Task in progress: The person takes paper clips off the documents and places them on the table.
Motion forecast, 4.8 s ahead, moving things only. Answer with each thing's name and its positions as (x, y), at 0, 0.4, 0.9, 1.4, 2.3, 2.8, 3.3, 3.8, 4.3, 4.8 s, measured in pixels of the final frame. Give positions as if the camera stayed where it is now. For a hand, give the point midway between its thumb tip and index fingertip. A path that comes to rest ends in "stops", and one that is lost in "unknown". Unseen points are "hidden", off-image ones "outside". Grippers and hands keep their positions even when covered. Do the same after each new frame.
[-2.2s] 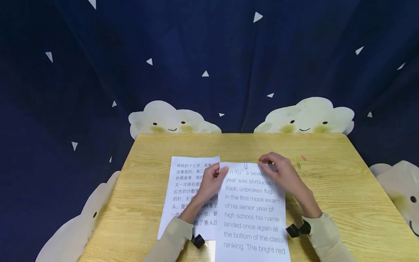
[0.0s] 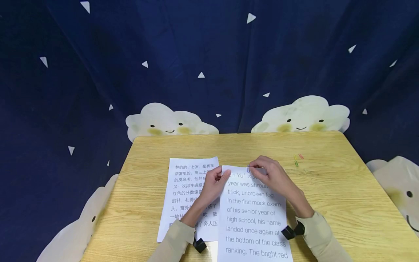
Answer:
blue paper clip: (248, 170) (249, 169) (249, 170) (249, 171) (249, 170) (250, 169) (249, 169) (250, 168) (252, 166) (255, 164)
right hand: (250, 169) (251, 170) (251, 170) (252, 169) (252, 169) (253, 168) (253, 168) (253, 167) (255, 166) (258, 165)

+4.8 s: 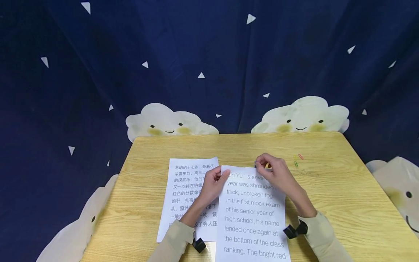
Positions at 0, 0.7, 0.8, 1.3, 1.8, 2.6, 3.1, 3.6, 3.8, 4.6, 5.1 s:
blue paper clip: (255, 164) (259, 161) (260, 160) (264, 156) (270, 154) (282, 150) (286, 149) (295, 147) (297, 147) (303, 154) (303, 159)
right hand: (258, 165) (262, 162) (263, 162) (267, 157) (273, 154) (284, 150) (289, 150) (297, 149) (299, 149) (306, 154) (306, 160)

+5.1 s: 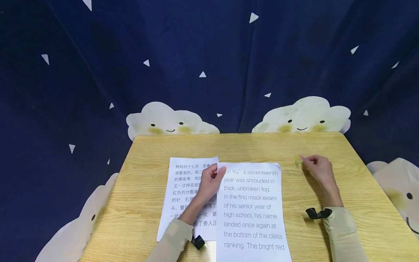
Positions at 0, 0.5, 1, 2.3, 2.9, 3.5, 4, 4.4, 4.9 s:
white document with English text: (250, 210) (250, 209) (250, 209) (250, 209) (250, 209) (251, 208) (252, 206) (253, 202) (257, 199)
left hand: (228, 171) (227, 172) (226, 172) (228, 170) (227, 171) (226, 173) (225, 172) (227, 168) (233, 163)
right hand: (306, 161) (306, 164) (306, 166) (310, 166) (307, 159) (291, 152) (282, 149) (281, 151) (281, 153)

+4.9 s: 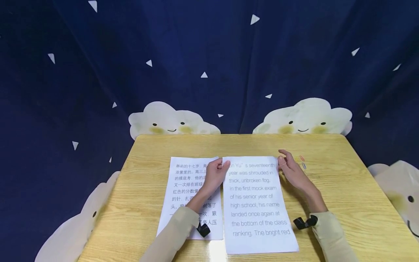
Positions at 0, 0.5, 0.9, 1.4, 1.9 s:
left hand: (232, 163) (233, 166) (231, 165) (231, 164) (223, 156)
right hand: (280, 154) (280, 157) (278, 158) (277, 161) (275, 165)

